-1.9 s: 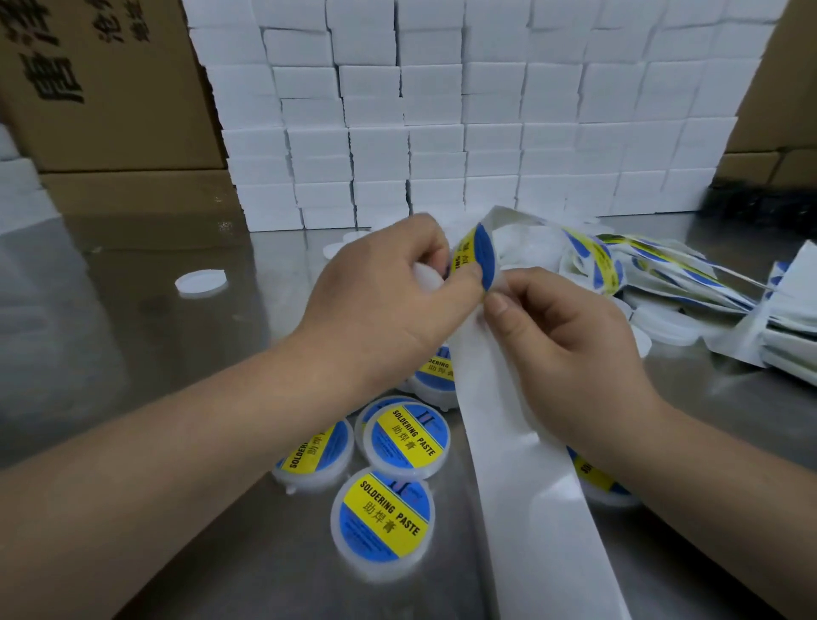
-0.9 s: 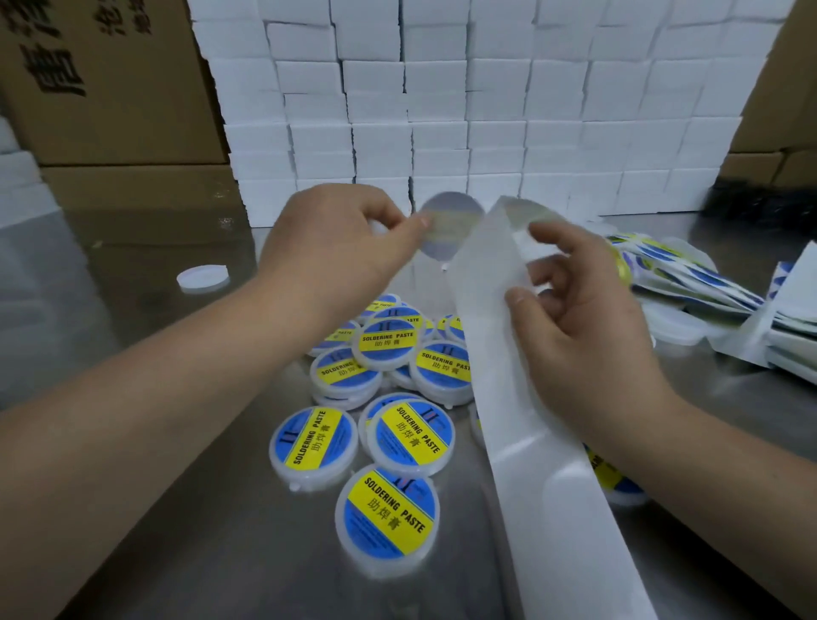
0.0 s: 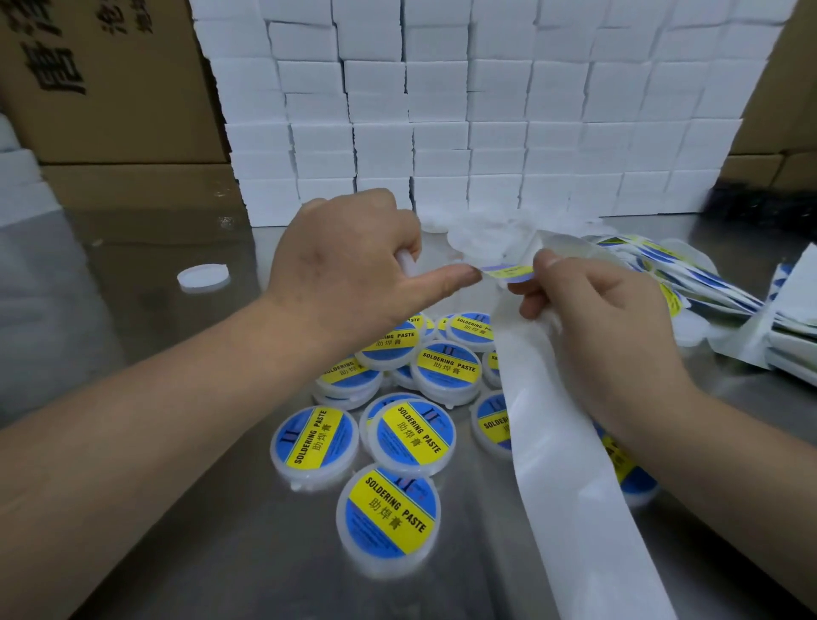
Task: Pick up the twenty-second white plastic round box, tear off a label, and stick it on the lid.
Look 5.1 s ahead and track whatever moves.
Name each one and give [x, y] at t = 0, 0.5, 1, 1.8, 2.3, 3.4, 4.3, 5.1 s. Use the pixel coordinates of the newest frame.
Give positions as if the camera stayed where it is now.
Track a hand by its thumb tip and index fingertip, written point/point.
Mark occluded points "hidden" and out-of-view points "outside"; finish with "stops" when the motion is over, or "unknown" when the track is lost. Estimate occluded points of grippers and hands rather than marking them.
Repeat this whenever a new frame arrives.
white label backing strip: [555, 441] [562, 434] [543, 442] [548, 451] [550, 450] [551, 459] [545, 464] [538, 449]
white plastic round box: [406, 262] [380, 248] [389, 256] [453, 266] [455, 267] [455, 271] [478, 316] [421, 332]
round blue and yellow label: [508, 271] [518, 246] [478, 263] [462, 264] [459, 267] [457, 272] [477, 313] [425, 328]
left hand: [483, 268]/[407, 261] [408, 253]/[372, 240] [369, 209]/[391, 234] [433, 225]/[474, 207] [467, 248]/[484, 207] [468, 254]/[492, 214] [505, 262]/[507, 272] [442, 225]/[436, 297]
right hand: [528, 246]/[511, 312] [532, 249]/[526, 283] [491, 280]/[484, 303] [475, 302]/[460, 298] [472, 307]/[455, 305] [468, 308]/[451, 303] [484, 296]/[500, 324] [495, 309]/[479, 307]

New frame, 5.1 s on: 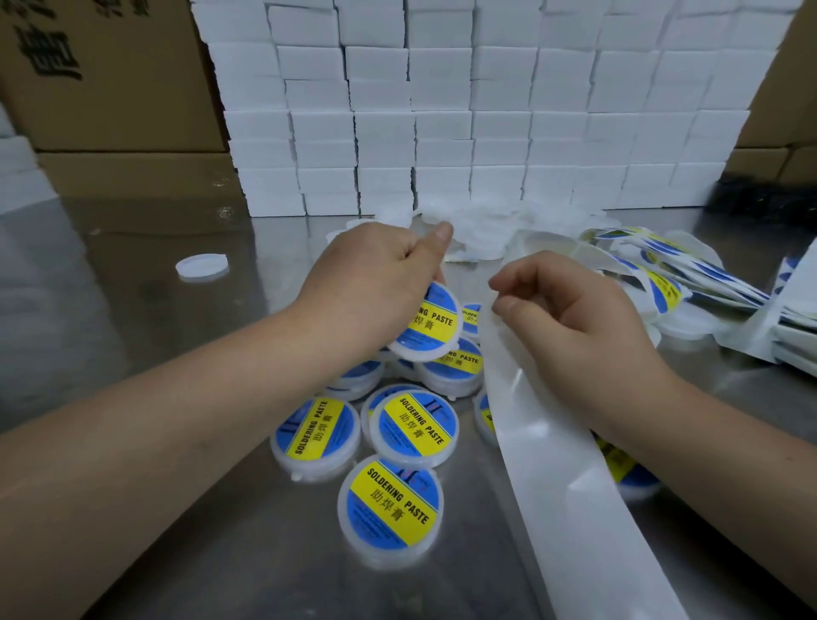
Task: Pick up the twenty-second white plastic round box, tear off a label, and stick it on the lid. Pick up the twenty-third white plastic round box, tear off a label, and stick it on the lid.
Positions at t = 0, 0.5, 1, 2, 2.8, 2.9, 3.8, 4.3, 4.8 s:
white label backing strip: [543, 441] [533, 433] [547, 454] [500, 441] [542, 418] [547, 413] [515, 363] [515, 374] [517, 389]
white plastic round box: [424, 322] [397, 377] stops
round blue and yellow label: [428, 318] [396, 371] stops
left hand: [446, 213]/[439, 287] [476, 247]/[485, 253] [532, 341]/[546, 302] [488, 303]/[497, 279] [445, 234]/[464, 197] [420, 209]/[438, 190] [483, 234]/[484, 239] [452, 227]/[461, 210] [423, 206]/[428, 179]
right hand: [499, 299]/[484, 297] [492, 309]/[484, 254] [562, 237]/[566, 261] [510, 271]/[496, 302] [507, 276]/[479, 278] [514, 270]/[485, 278] [514, 295]/[473, 266] [507, 299]/[478, 285] [505, 302]/[486, 299]

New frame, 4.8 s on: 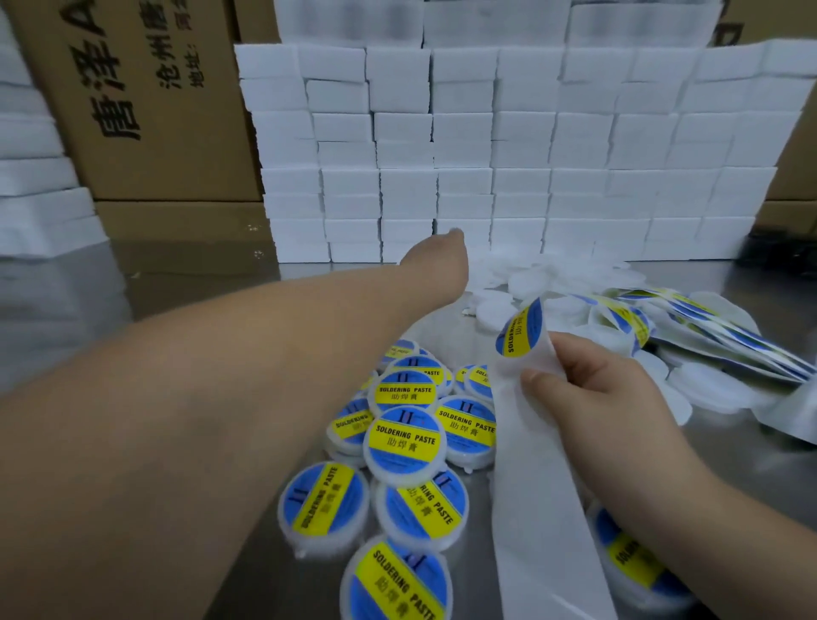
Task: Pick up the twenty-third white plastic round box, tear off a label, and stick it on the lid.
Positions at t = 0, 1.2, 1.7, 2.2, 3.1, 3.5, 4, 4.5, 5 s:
white label backing strip: [534, 467] [525, 507] [531, 505] [527, 495] [545, 508] [552, 507] [547, 520] stops
white plastic round box: hidden hidden hidden hidden hidden [417, 317] [453, 325] [476, 344] [478, 347]
round blue and yellow label: [520, 330] [501, 352] [494, 358] [436, 279] [505, 332] [538, 310] [481, 352] stops
left hand: [442, 262]/[448, 236] [515, 370]/[500, 340] [516, 369]/[493, 335] [416, 267]/[416, 298] [490, 355]/[428, 323] [398, 288]/[427, 275] [450, 309]/[480, 279] [484, 311]/[506, 296] [494, 322]/[511, 296]
right hand: [521, 371]/[501, 367] [512, 370]/[499, 402] [517, 378]/[496, 401] [525, 351]/[549, 297] [519, 339]/[508, 355] [547, 318]/[540, 346] [492, 361]/[484, 383] [493, 357]/[494, 387] [495, 353]/[495, 384]

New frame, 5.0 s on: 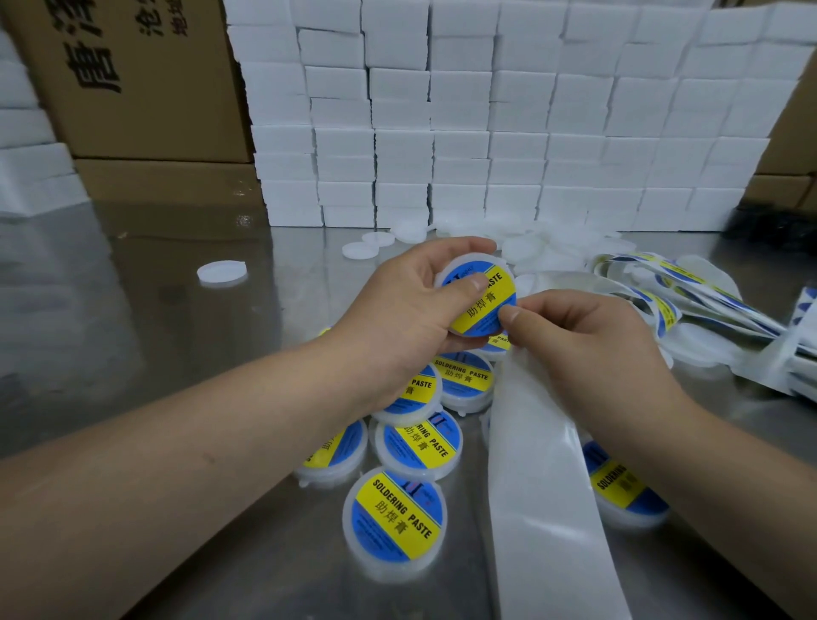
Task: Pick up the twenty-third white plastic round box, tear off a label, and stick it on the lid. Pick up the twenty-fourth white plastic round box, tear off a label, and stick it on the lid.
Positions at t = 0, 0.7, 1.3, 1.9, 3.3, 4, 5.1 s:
white label backing strip: [539, 454] [538, 456] [535, 459] [532, 457] [554, 448] [541, 427] [515, 428]
white plastic round box: [475, 294] [487, 297] [491, 307] [433, 337] hidden [423, 382] [423, 382]
round blue and yellow label: [479, 299] [492, 300] [493, 305] [437, 332] hidden [423, 378] [423, 378]
round blue and yellow label: hidden hidden hidden hidden [549, 251] [553, 275] [546, 268]
left hand: [492, 270]/[509, 242] [504, 279]/[540, 232] [482, 261]/[523, 255] [439, 217]/[461, 304] [589, 351]/[589, 326] [449, 256]/[476, 239] [517, 251]/[505, 248]
right hand: [491, 301]/[491, 327] [501, 296]/[502, 333] [500, 283]/[516, 327] [536, 283]/[521, 328] [546, 286]/[551, 226] [546, 317]/[522, 278] [524, 298]/[515, 303]

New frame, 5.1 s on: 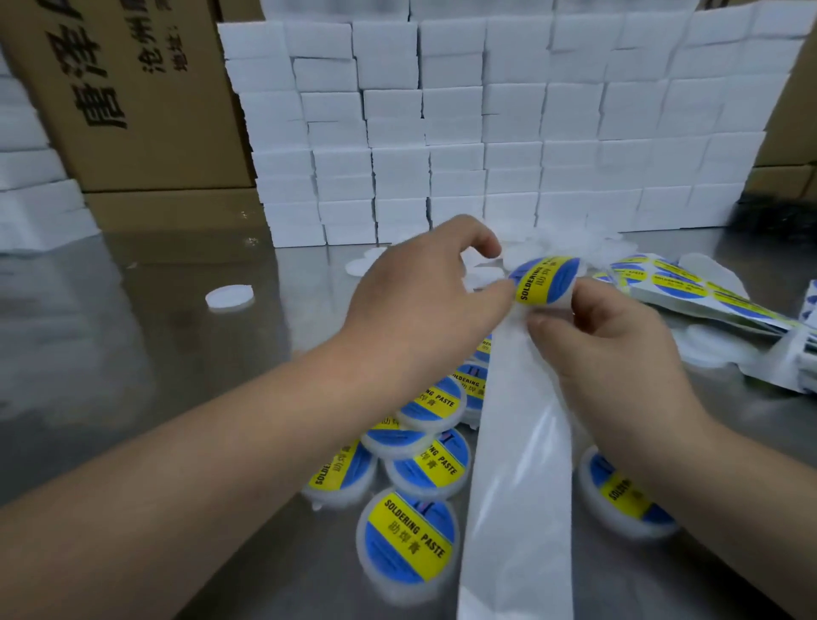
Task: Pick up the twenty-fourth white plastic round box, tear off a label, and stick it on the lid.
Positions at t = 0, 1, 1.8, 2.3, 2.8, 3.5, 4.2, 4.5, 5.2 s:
white label backing strip: [523, 441] [526, 438] [542, 452] [536, 455] [531, 456] [537, 463] [539, 463] [539, 464] [547, 457]
white plastic round box: hidden hidden [424, 295] [419, 294] [461, 272] [482, 291] [484, 293] [485, 293] [492, 285]
round blue and yellow label: [544, 281] [433, 244] [513, 300] [503, 284] [485, 295] [487, 294] [487, 295] [488, 296] [494, 286]
left hand: [514, 266]/[502, 264] [419, 226]/[405, 274] [488, 296]/[423, 296] [400, 229]/[408, 255] [452, 269]/[477, 222] [479, 272]/[494, 237] [484, 278]/[500, 237] [485, 280]/[504, 237] [478, 292]/[500, 222]
right hand: [525, 311]/[516, 317] [527, 316]/[538, 248] [527, 286]/[514, 309] [520, 295]/[510, 307] [499, 310]/[492, 323] [502, 305]/[492, 317] [504, 305]/[500, 324] [504, 305]/[501, 325] [551, 266]/[529, 317]

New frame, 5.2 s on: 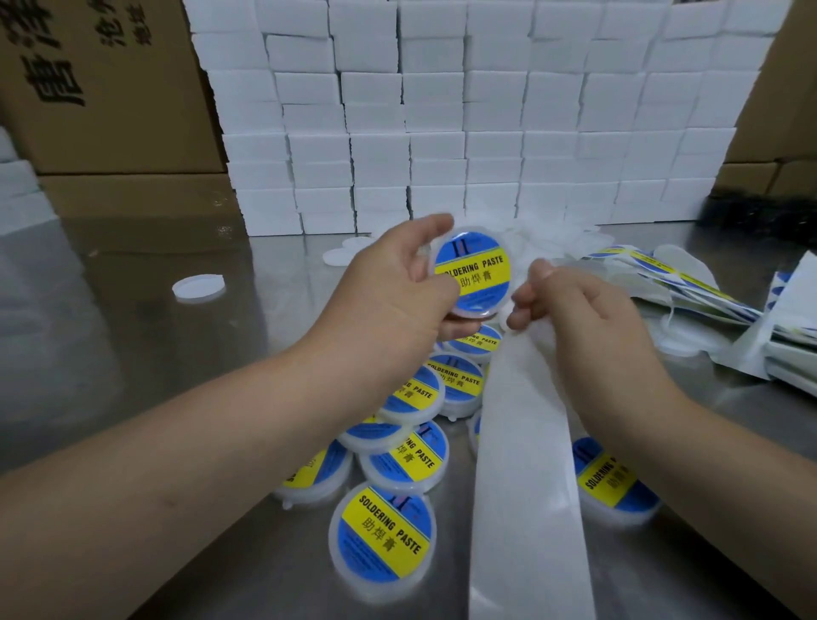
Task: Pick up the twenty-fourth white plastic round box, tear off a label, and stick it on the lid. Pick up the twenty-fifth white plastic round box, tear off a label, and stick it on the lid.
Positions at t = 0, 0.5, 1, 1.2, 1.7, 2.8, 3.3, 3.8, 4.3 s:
white label backing strip: [525, 447] [535, 462] [532, 450] [507, 443] [472, 400] [495, 434] [521, 401] [516, 400] [522, 405]
white plastic round box: [471, 272] [493, 305] [422, 312] [401, 343] [406, 355] stops
round blue and yellow label: [472, 272] [494, 302] [426, 308] [403, 339] [406, 350] stops
white plastic round box: [459, 265] [459, 265] [459, 265] [459, 265] [459, 265] [459, 265] [459, 265] [483, 263] [479, 266]
left hand: [457, 280]/[480, 208] [476, 271]/[507, 258] [415, 251]/[398, 286] [405, 290]/[408, 291] [478, 254]/[481, 225] [532, 321]/[517, 325] [425, 250]/[453, 221] [470, 269]/[461, 263] [468, 262]/[460, 248]
right hand: [530, 253]/[508, 305] [517, 268]/[525, 324] [519, 281]/[509, 332] [508, 293]/[489, 291] [551, 274]/[521, 261] [531, 313]/[508, 296] [545, 322]/[504, 270] [542, 324]/[520, 261] [542, 321]/[520, 255]

